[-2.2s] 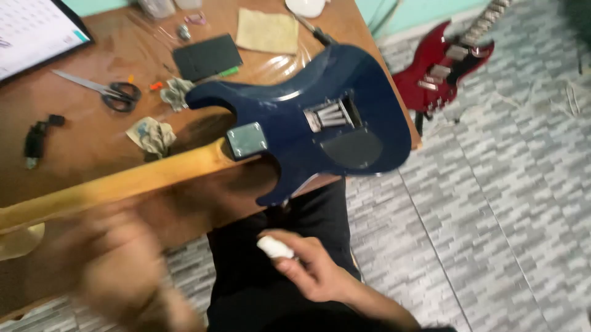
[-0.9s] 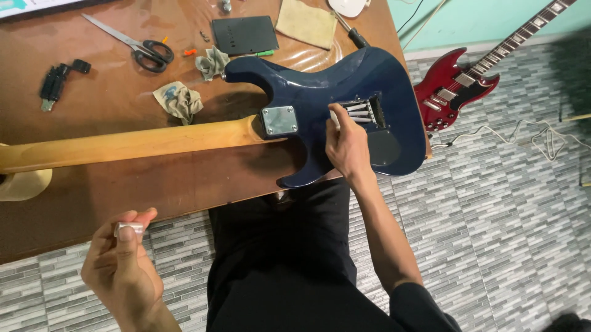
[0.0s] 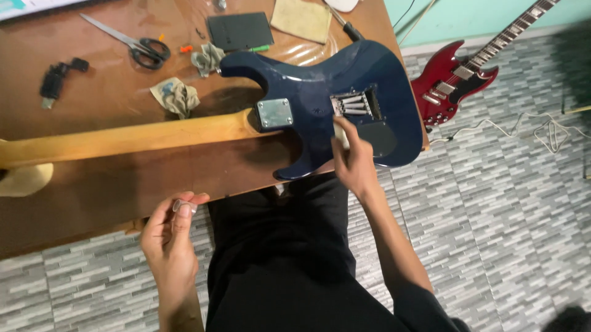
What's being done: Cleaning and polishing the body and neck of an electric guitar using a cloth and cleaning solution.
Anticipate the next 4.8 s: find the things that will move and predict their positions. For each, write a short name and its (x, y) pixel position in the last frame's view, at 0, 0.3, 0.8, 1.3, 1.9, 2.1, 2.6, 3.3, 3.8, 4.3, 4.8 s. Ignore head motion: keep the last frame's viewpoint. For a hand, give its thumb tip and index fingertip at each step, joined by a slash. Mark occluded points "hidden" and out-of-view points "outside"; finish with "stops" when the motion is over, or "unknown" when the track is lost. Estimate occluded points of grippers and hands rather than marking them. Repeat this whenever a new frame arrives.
small spray bottle with white top: (341, 136) (339, 160) (344, 156) (408, 154) (412, 92) (402, 67) (349, 64) (252, 45) (229, 137) (160, 146) (61, 150)
small clear plastic cap: (185, 207) (195, 208) (204, 200) (201, 200) (192, 204) (184, 204) (188, 203) (179, 215) (163, 216) (104, 244) (45, 286)
left hand: (187, 205)/(189, 198) (198, 206)/(201, 199) (206, 198)/(208, 192) (202, 198)/(203, 191) (193, 201)/(194, 195) (185, 202)/(186, 196) (191, 202)/(193, 195) (183, 214)/(187, 206) (173, 213)/(173, 203) (111, 241)/(114, 229) (46, 281)/(53, 264)
right hand: (336, 140)/(332, 119) (333, 159)/(333, 147) (339, 158)/(337, 142) (401, 154)/(404, 138) (407, 93)/(405, 83) (398, 69)/(394, 55) (347, 66)/(344, 58) (252, 52)/(240, 38) (220, 143)/(231, 117) (163, 148)/(160, 130) (74, 157)/(68, 137)

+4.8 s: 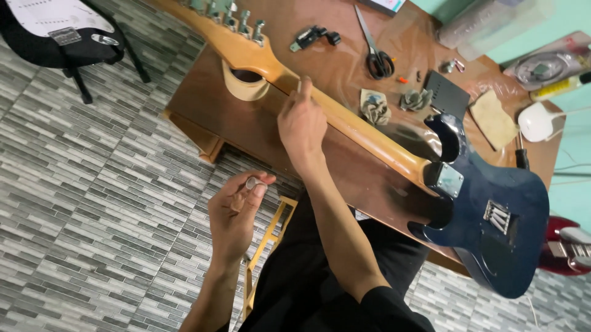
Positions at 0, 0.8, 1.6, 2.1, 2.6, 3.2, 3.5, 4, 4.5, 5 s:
small spray bottle with white top: (299, 90) (268, 147) (448, 43) (415, 42) stops
small clear plastic cap: (255, 184) (234, 153) hidden hidden hidden hidden hidden hidden hidden hidden
beige rag with blue print: (375, 107) (375, 107) (375, 107) (375, 107) (375, 107) (391, 111) (446, 169) (372, 118) stops
grey polishing cloth: (415, 100) (415, 100) (415, 100) (415, 100) (415, 100) (415, 100) (415, 100) (406, 94) (426, 247) (472, 274)
left hand: (262, 183)/(267, 173) (224, 151)/(235, 138) (356, 169)/(363, 150) (329, 166)/(333, 151) (338, 156)/(343, 146) (322, 157)/(329, 148) (315, 163)/(322, 154) (336, 177)/(342, 170) (425, 234)/(404, 238) (481, 268)/(469, 269)
right hand: (292, 98)/(302, 83) (261, 151)/(276, 101) (443, 44)/(465, 11) (399, 49)/(427, 26) (478, 85)/(475, 80) (394, 104)/(388, 101) (448, 162)/(450, 157) (429, 94)/(419, 96) (447, 230)/(448, 246) (468, 272)/(478, 262)

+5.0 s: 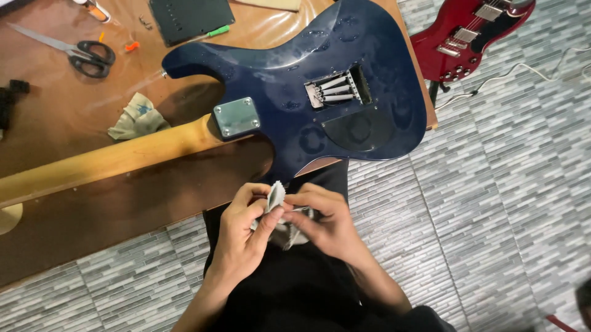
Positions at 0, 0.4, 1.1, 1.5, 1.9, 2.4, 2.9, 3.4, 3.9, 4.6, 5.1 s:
grey polishing cloth: (284, 217) (285, 193) (276, 238) (312, 202) (310, 178) (304, 138) (296, 136) (299, 138) (313, 144) (287, 148) (235, 185)
left hand: (278, 210)/(288, 207) (231, 178)/(261, 183) (291, 245)/(269, 226) (273, 190)/(275, 181) (280, 143)/(292, 137) (242, 185)/(243, 173) (222, 185)/(254, 177) (217, 186)/(254, 177) (213, 186)/(256, 176) (213, 186)/(257, 176) (206, 181)/(247, 169)
right hand: (281, 217)/(281, 201) (324, 191)/(328, 187) (281, 240)/(283, 235) (357, 173)/(352, 169) (366, 162)/(362, 157) (276, 157)/(286, 122) (261, 161)/(282, 123) (273, 148)/(288, 113) (290, 150)/(315, 118) (278, 158)/(294, 123) (239, 189)/(244, 153)

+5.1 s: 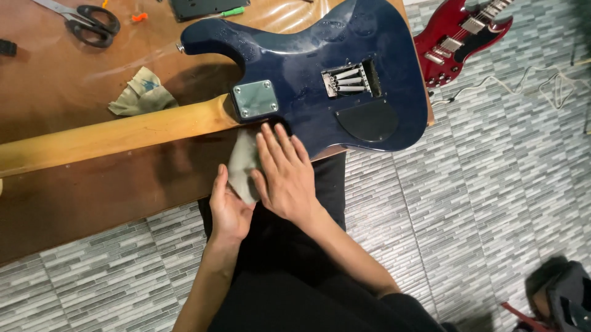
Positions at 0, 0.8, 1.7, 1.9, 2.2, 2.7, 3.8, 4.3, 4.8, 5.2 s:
grey polishing cloth: (248, 166) (268, 61) (250, 95) (255, 90) (280, 75) (221, 44) (174, 46) (231, 48) (340, 16) (309, 50)
left hand: (217, 161)/(256, 152) (219, 168)/(263, 162) (217, 170)/(258, 173) (221, 170)/(259, 169) (219, 169)/(262, 160) (254, 175)/(265, 159) (269, 169)/(267, 164) (270, 166)/(264, 159) (270, 171)/(269, 164) (268, 171)/(267, 163)
right hand: (250, 171)/(257, 134) (252, 42)/(265, 7) (232, 129)/(228, 80) (227, 106)/(240, 59) (272, 88)/(288, 49) (223, 47)/(216, 12) (167, 66)/(151, 42) (239, 73)/(220, 41) (333, 26)/(342, 2) (311, 59)/(299, 40)

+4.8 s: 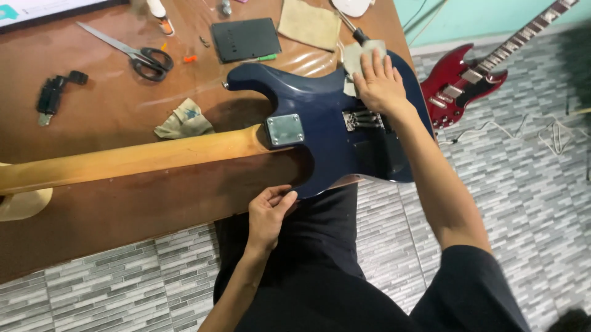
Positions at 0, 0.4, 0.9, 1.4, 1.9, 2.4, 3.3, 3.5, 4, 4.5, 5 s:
grey polishing cloth: (362, 65) (333, 91) (351, 79) (364, 63) (362, 73) (330, 98) (329, 84) (298, 98) (321, 126) (314, 111) (312, 112)
right hand: (356, 72)/(364, 53) (334, 98)/(325, 82) (348, 69)/(348, 66) (358, 50)/(360, 36) (348, 62)/(366, 39) (317, 97)/(322, 70) (311, 80)/(315, 65) (281, 113)/(277, 88) (291, 160)/(306, 116) (281, 152)/(297, 102) (311, 121)/(296, 105)

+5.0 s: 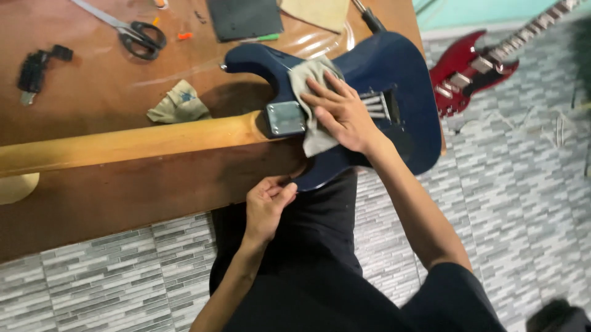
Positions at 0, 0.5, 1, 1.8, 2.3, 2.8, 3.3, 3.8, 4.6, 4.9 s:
grey polishing cloth: (318, 101) (305, 90) (297, 91) (299, 89) (298, 84) (284, 86) (311, 94) (326, 92) (270, 115) (278, 111)
right hand: (317, 111)/(302, 94) (306, 104)/(296, 98) (304, 103)/(294, 105) (303, 102)/(287, 106) (304, 101)/(290, 104) (276, 96)/(277, 102) (303, 97)/(302, 100) (321, 102)/(311, 99) (278, 135)/(272, 134) (284, 143)/(269, 116)

